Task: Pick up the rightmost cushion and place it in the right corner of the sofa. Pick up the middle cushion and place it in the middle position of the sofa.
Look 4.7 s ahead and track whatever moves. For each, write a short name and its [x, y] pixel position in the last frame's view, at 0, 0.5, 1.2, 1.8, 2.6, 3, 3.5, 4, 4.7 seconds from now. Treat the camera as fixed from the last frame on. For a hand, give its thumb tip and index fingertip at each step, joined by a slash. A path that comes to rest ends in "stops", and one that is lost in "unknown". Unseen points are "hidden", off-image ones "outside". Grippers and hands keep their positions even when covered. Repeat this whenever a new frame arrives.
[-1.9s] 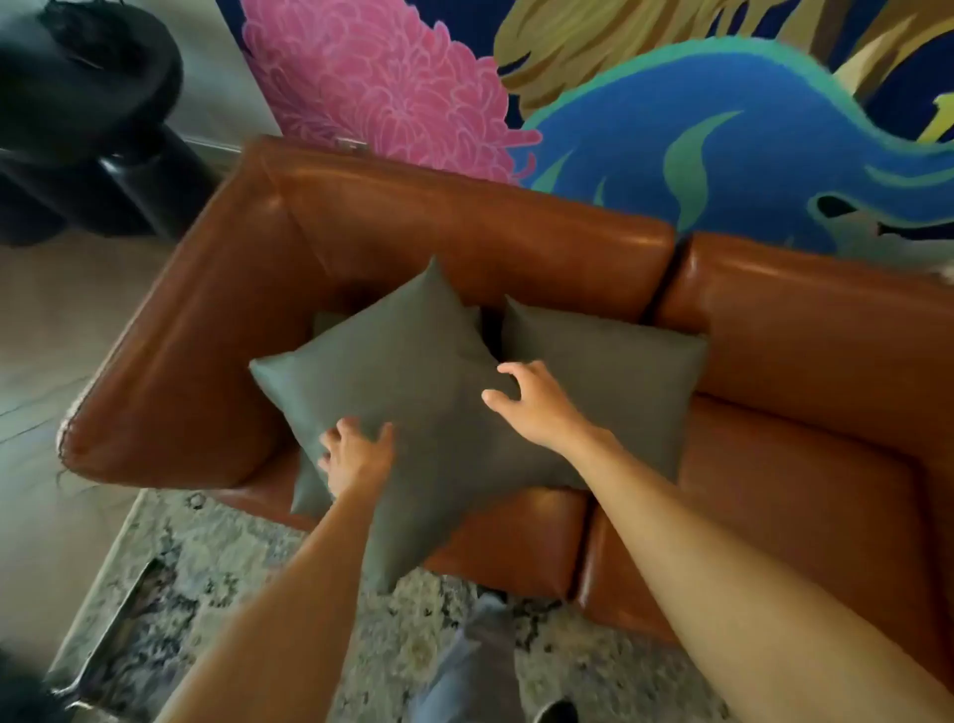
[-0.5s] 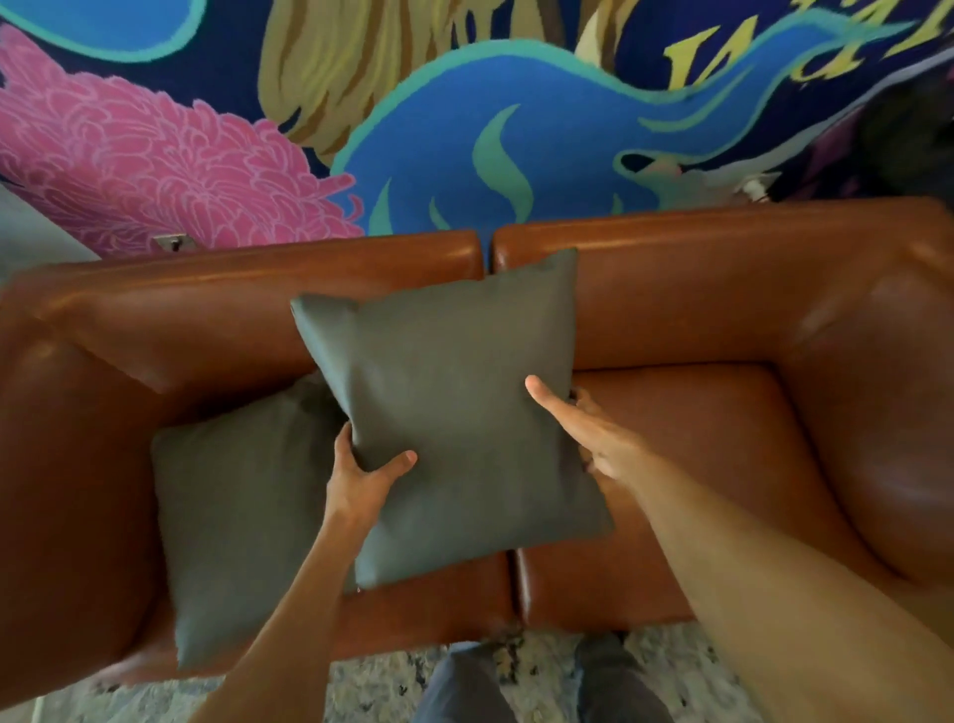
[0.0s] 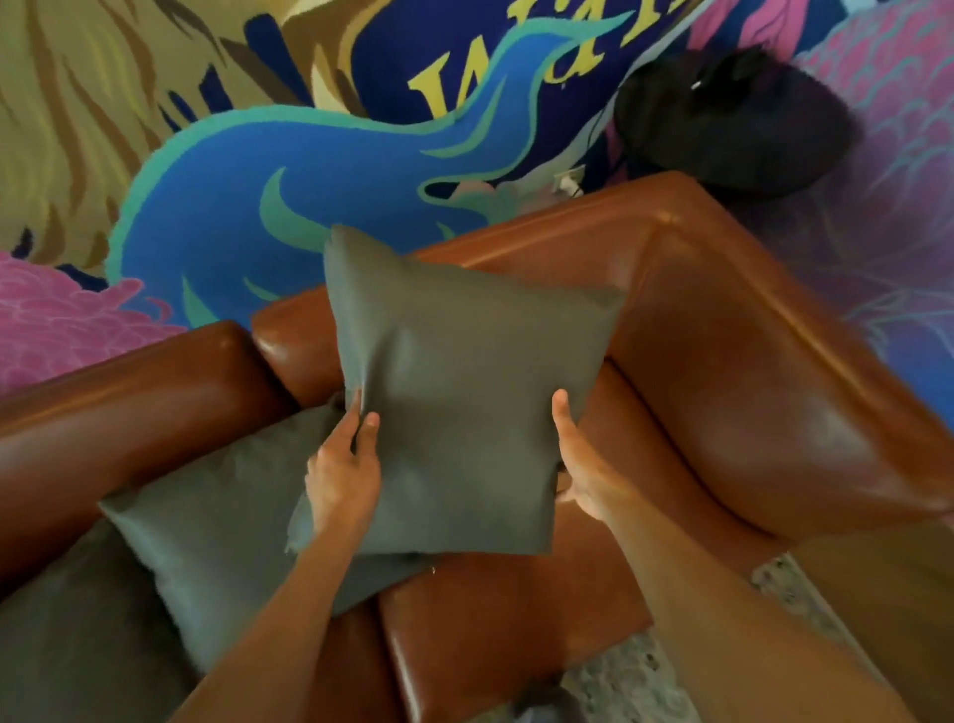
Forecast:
gray-green square cushion: [459, 402] [539, 345] [561, 359] [562, 365] [546, 367] stops
gray-green square cushion: [238, 529] [238, 529] [238, 529] [238, 529] [238, 529] [278, 527] [320, 449] [338, 447] [351, 444]
left hand: [369, 413]/[357, 392] [534, 324]/[533, 300] [535, 330]/[516, 305] [492, 354]/[472, 318] [236, 530]/[180, 517] [215, 543]/[168, 547] [192, 474]/[178, 482] [125, 431]/[142, 443] [114, 445]/[122, 456]

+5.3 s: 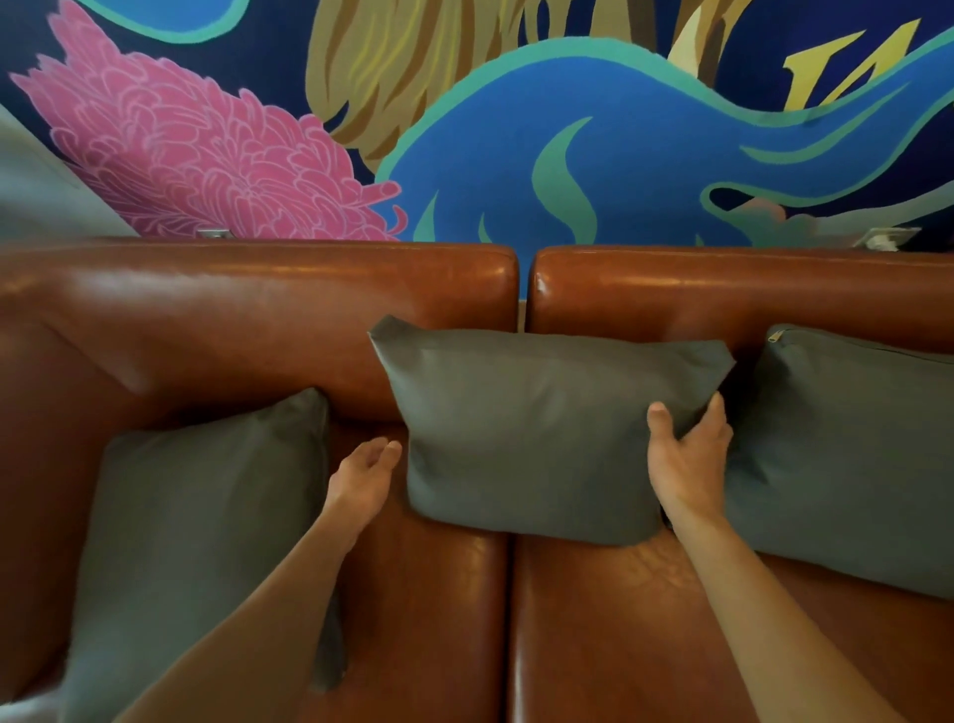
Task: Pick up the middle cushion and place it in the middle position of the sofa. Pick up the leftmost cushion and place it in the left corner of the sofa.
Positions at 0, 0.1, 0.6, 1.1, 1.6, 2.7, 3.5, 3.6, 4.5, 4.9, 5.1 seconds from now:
gray-green square cushion: [541, 432] [550, 432] [572, 430] stops
gray-green square cushion: [201, 552] [201, 552] [201, 552] [201, 552] [225, 559] [173, 412] [178, 391] [184, 389] [168, 393] [173, 387] [178, 389]
left hand: [391, 438]/[384, 438] [377, 459]/[369, 454] [263, 514]/[250, 501] [102, 598]/[54, 583] [111, 556]/[67, 556] [48, 464]/[35, 440] [84, 314]/[81, 282] [91, 323]/[92, 292] outside outside outside
right hand: [660, 403]/[717, 396] [640, 432]/[700, 428] [449, 499]/[478, 488] [287, 521]/[330, 495] [226, 504]/[299, 478] [183, 402]/[251, 370] [198, 271]/[268, 276] [217, 272]/[264, 284] [221, 257]/[246, 270] [249, 261]/[250, 270] [241, 248]/[270, 253]

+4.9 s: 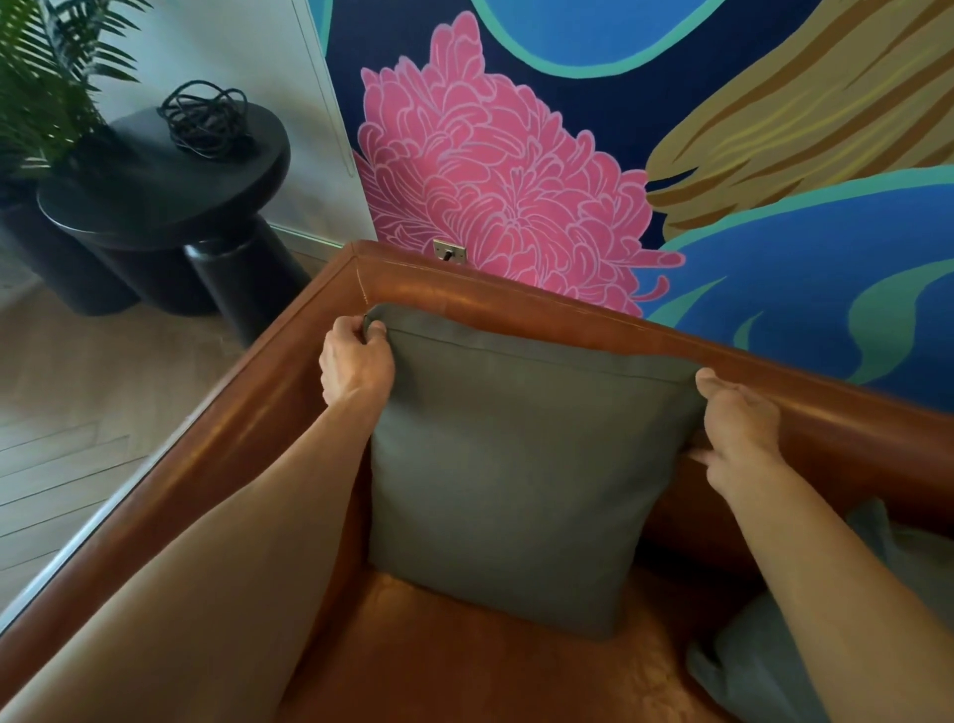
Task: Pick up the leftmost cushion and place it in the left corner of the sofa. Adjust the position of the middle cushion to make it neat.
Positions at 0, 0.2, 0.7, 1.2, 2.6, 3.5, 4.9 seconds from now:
gray-green square cushion: [835, 626] [835, 626] [835, 626] [835, 626] [835, 626] [835, 626] [829, 575]
gray-green square cushion: [514, 465] [515, 467] [515, 467] [521, 471] [485, 460] [471, 454] [440, 441]
left hand: [371, 319]/[369, 324] [377, 337]/[369, 347] [393, 412]/[359, 396] [540, 412]/[524, 358] [402, 435]/[377, 424] [506, 553]/[449, 551] [717, 599]/[678, 586]
right hand: [697, 368]/[700, 382] [703, 355]/[708, 360] [672, 368]/[703, 358] [568, 445]/[598, 365] [549, 433]/[582, 361] [770, 512]/[790, 436] outside

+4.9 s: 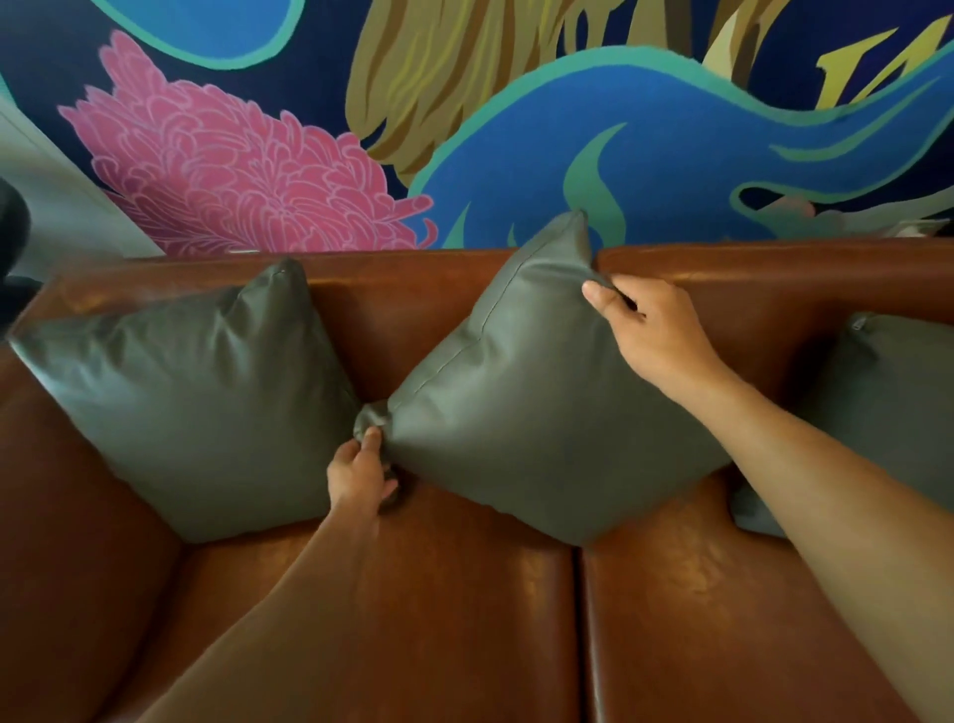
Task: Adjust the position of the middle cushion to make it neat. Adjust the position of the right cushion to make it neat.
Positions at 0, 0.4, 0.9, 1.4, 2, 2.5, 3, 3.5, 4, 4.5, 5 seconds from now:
gray-green square cushion: [887, 425] [887, 425] [887, 425] [887, 425] [887, 425] [887, 425] [887, 425] [887, 425] [887, 425] [887, 425] [920, 446]
gray-green square cushion: [549, 400] [564, 392] [567, 424] [570, 414] [576, 422] [593, 424] [596, 430] [607, 429] [587, 413] stops
left hand: [375, 429]/[371, 436] [411, 276]/[405, 292] [472, 286]/[455, 296] [450, 286]/[437, 296] [482, 312]/[456, 316] [482, 323]/[466, 341] [496, 313]/[470, 339] [560, 333]/[519, 287] [728, 331]/[704, 287] [864, 365]/[826, 323] [882, 428]/[830, 377]
right hand: [586, 282]/[619, 327] [734, 300]/[707, 308] [763, 317]/[753, 338] [762, 285]/[746, 308] [745, 331]/[752, 328] [746, 312]/[717, 340] [744, 318]/[737, 343] [730, 338]/[746, 343] [841, 379]/[860, 370] outside [866, 359]/[880, 311]

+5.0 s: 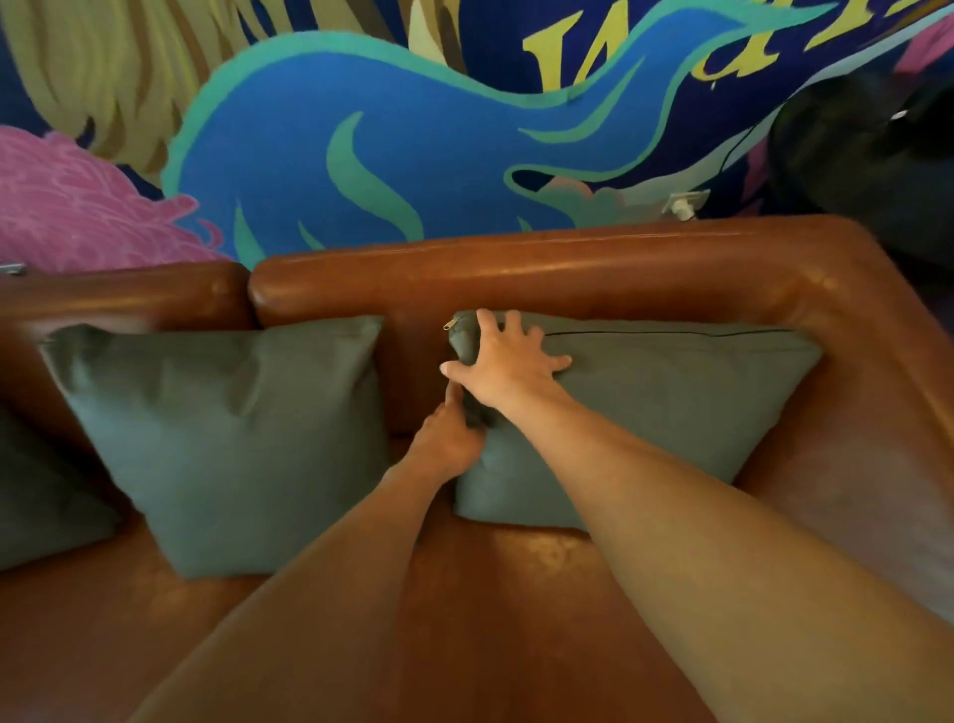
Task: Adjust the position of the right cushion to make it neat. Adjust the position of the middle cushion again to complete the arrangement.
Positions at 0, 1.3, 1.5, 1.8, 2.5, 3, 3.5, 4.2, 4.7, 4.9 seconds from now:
gray-green square cushion: [626, 417] [594, 360] [584, 355] [586, 380] [594, 411] [609, 410] [604, 411] [625, 397] stops
left hand: [484, 426]/[461, 377] [403, 365]/[391, 380] [383, 277]/[364, 287] [435, 260]/[420, 266] [514, 271]/[500, 289] [584, 280]/[543, 242] [588, 323]/[559, 283] [428, 358]/[398, 316] [216, 416]/[165, 382] [198, 408]/[155, 365]
right hand: [443, 365]/[482, 313] [653, 201]/[648, 210] [753, 200]/[746, 195] [795, 267]/[790, 269] [828, 288]/[807, 306] [827, 283]/[852, 247] [756, 318]/[742, 281] [653, 323]/[661, 267] [336, 385]/[329, 326] [269, 400]/[269, 333]

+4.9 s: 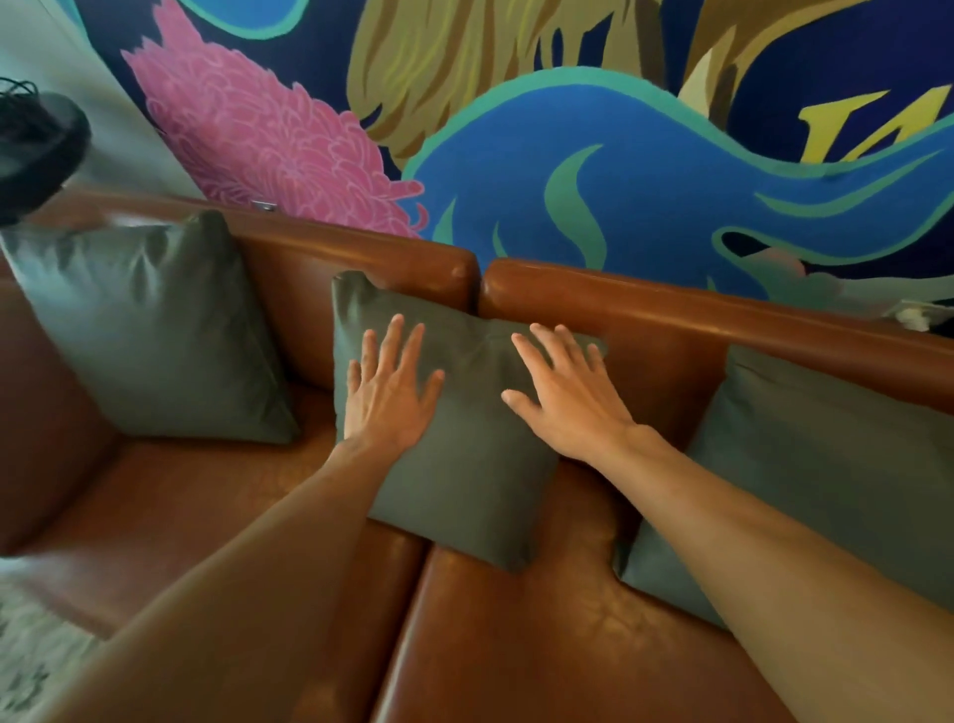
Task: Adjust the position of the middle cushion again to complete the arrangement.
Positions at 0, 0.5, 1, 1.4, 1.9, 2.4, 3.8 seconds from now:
gray-green square cushion: [462, 422] [449, 406] [444, 412] [447, 411] [446, 407] [446, 407] [455, 389]
left hand: [439, 371]/[415, 323] [399, 346]/[387, 308] [386, 345]/[372, 307] [456, 390]/[451, 343] [421, 386]/[403, 336] [401, 398]/[354, 347] [406, 465]/[354, 407]
right hand: [507, 386]/[518, 327] [510, 392]/[527, 340] [555, 386]/[600, 344] [504, 404]/[522, 349] [541, 396]/[563, 348] [547, 411]/[592, 370] [489, 471]/[532, 462]

